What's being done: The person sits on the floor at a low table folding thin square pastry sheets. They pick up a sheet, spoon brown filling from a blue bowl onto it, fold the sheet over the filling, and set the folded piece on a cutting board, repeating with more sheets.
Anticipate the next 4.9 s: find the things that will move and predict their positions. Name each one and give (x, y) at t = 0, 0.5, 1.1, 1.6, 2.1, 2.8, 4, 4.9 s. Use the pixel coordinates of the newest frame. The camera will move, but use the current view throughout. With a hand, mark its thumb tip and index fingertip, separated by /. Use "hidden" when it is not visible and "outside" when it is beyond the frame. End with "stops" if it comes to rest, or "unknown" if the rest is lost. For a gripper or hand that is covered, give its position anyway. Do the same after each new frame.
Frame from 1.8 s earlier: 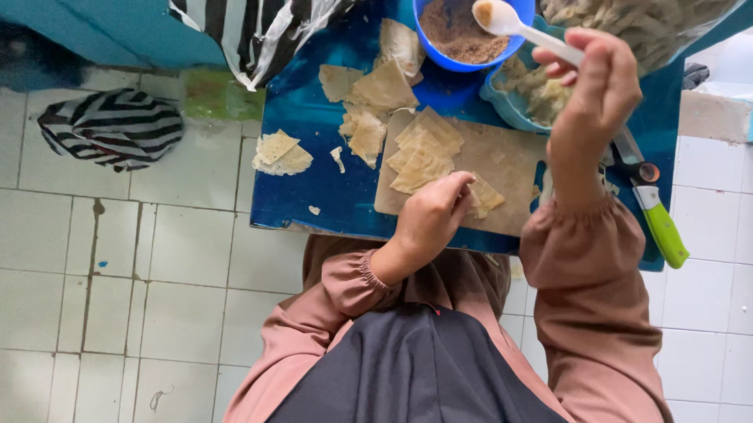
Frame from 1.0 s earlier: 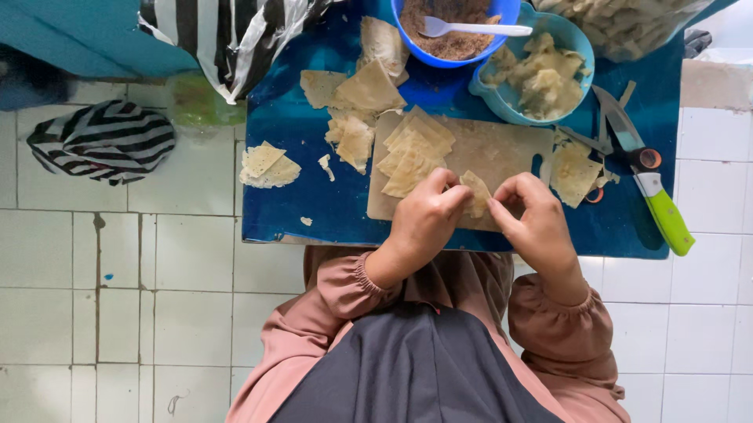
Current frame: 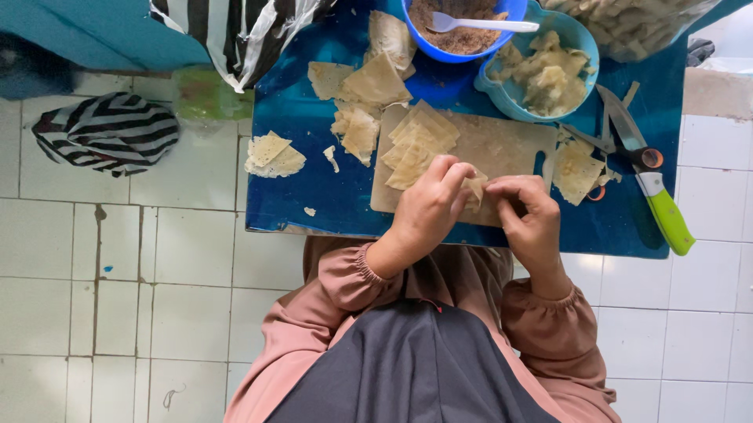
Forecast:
thin pastry sheet: (475, 189) (476, 187) (475, 188) (474, 182) (475, 179) (475, 176) (473, 169) hidden
left hand: (467, 192)/(471, 173) (467, 188)/(464, 184) (466, 195)/(469, 185) (465, 195)/(467, 188) (459, 198)/(464, 188) (460, 192)/(466, 183) (456, 190)/(468, 158) (357, 134)/(349, 106)
right hand: (496, 196)/(491, 190) (482, 197)/(490, 189) (491, 203)/(484, 188) (481, 191)/(486, 189) (480, 193)/(484, 187) (480, 189)/(480, 182) (483, 194)/(480, 174) unknown

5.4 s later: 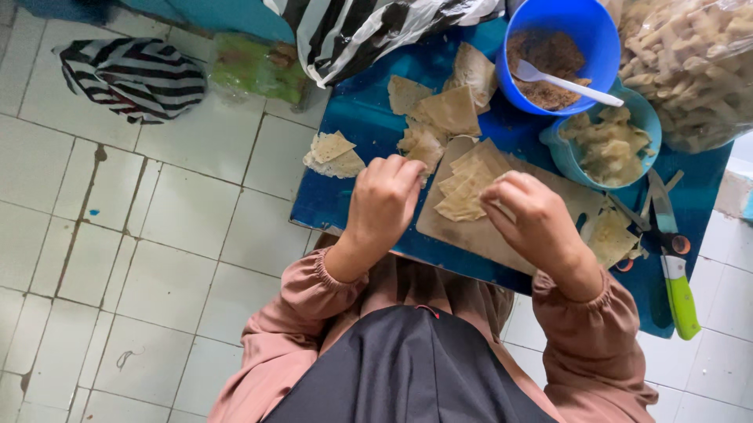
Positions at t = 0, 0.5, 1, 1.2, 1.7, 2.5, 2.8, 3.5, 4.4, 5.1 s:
white plastic spoon: (567, 85) (567, 85) (567, 85) (567, 77) (568, 69) (555, 245) (529, 257) (547, 87) (546, 93) (546, 93)
thin pastry sheet: (464, 200) (489, 205) (521, 221) (523, 219) (519, 220) (501, 218) (505, 219) (511, 224) (505, 219) (504, 217)
left hand: (420, 180)/(421, 168) (446, 179)/(448, 178) (501, 225)/(496, 218) (499, 225)/(503, 219) (494, 222)/(497, 218) (485, 217)/(490, 200) (486, 220)/(495, 197) (497, 228)/(503, 216) (496, 235)/(507, 216) (484, 240)/(502, 228)
right hand: (483, 202)/(484, 193) (508, 239)/(503, 224) (607, 100)/(639, 79) (588, 58)/(600, 52) (602, 51)/(579, 52) (598, 263)/(579, 246) (537, 290)/(539, 276) (564, 102)/(573, 83) (508, 233)/(520, 223) (508, 233)/(514, 233)

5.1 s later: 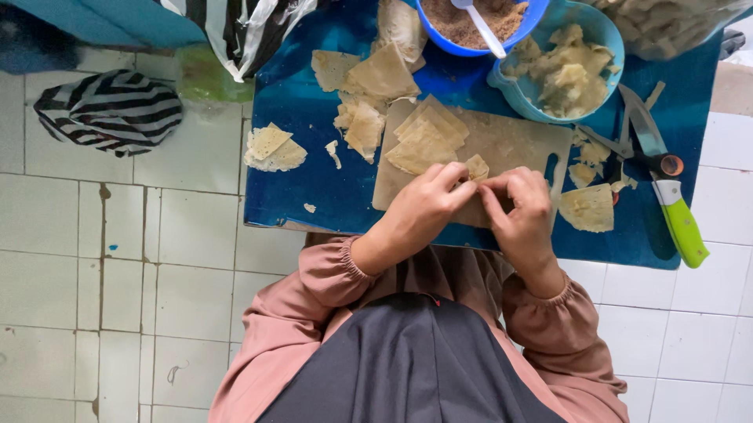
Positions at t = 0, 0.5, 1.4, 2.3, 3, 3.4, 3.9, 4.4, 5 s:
thin pastry sheet: (475, 172) (477, 171) (475, 169) (476, 172) (473, 161) (481, 157) (478, 142) hidden hidden
thin pastry sheet: hidden hidden hidden hidden hidden hidden hidden (431, 152) (461, 165)
left hand: (457, 200)/(472, 184) (466, 187)/(468, 173) (460, 184)/(457, 178) (465, 177)/(473, 157) (465, 170)/(462, 159) (467, 165)/(476, 146) (426, 156)/(437, 118) (408, 128)/(408, 126) (415, 103)/(409, 99)
right hand: (483, 189)/(488, 187) (479, 187)/(484, 187) (482, 181)/(485, 177) (481, 179)/(482, 173) (476, 178)/(478, 167) (482, 174)/(485, 154) (494, 146)/(495, 133) unknown

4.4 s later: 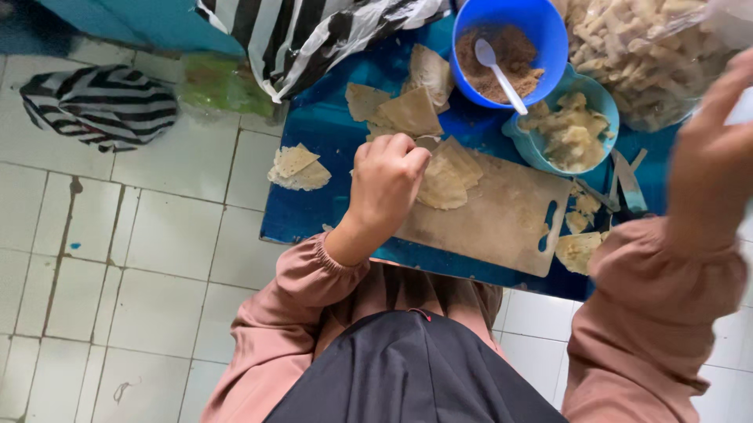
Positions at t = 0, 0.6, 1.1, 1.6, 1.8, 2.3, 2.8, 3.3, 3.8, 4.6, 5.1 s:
white plastic spoon: (501, 78) (501, 78) (499, 75) (531, 47) (549, 79) (531, 85) (576, 89) (522, 227) (529, 218) (518, 73) (518, 73)
thin pastry sheet: (442, 188) (468, 203) (487, 216) (488, 224) (488, 226) (490, 224) (477, 212) (470, 207) (474, 209) stops
left hand: (423, 164)/(424, 162) (429, 141)/(424, 138) (464, 212)/(466, 208) (469, 235)/(460, 225) (461, 235)/(461, 230) (463, 235)/(466, 226) (460, 210)/(460, 200) (447, 212)/(456, 171) (457, 203)/(454, 163) (472, 219)/(466, 214) (471, 218)/(464, 204)

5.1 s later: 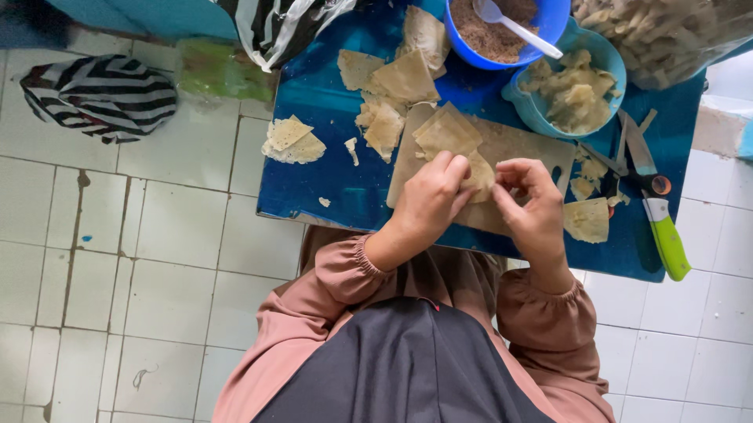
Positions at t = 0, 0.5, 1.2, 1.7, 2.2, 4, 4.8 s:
thin pastry sheet: (447, 133) (447, 133) (447, 133) (447, 133) (447, 133) (447, 133) (476, 178)
left hand: (472, 188)/(465, 174) (467, 200)/(465, 191) (466, 182)/(464, 177) (460, 183)/(454, 178) (459, 186)/(465, 163) (423, 129)/(421, 121) (439, 156)/(441, 141)
right hand: (494, 185)/(503, 168) (492, 207)/(483, 189) (476, 186)/(483, 180) (478, 183)/(480, 175) (472, 192)/(478, 183) (686, 56)/(693, 37) (501, 201)/(492, 180)

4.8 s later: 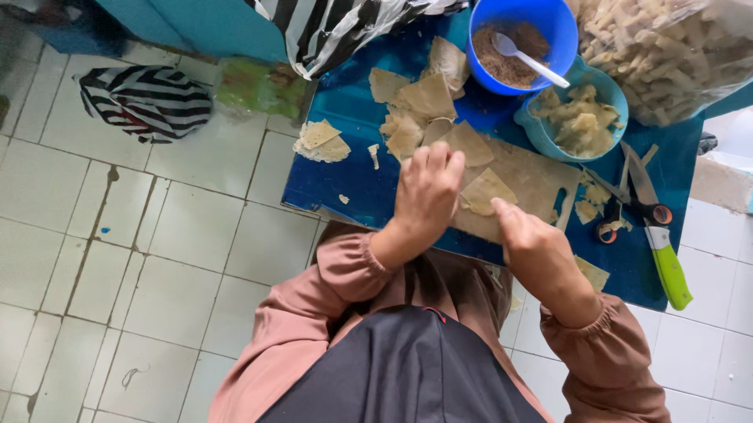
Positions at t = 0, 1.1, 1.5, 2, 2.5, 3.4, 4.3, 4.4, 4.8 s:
white plastic spoon: (529, 61) (519, 52) (519, 39) (560, 55) (577, 67) (519, 210) hidden hidden hidden
left hand: (454, 173)/(456, 160) (470, 201)/(473, 193) (476, 198)/(473, 193) (470, 191)/(465, 187) (465, 184)/(462, 183) (454, 188)/(455, 171) (473, 195)/(468, 193) (471, 199)/(467, 196) (468, 201)/(464, 199)
right hand: (509, 221)/(502, 199) (528, 57)/(533, 57) (547, 12)/(530, 26) (600, 24)/(577, 35) (626, 43)/(603, 50) (547, 217)/(531, 208) unknown

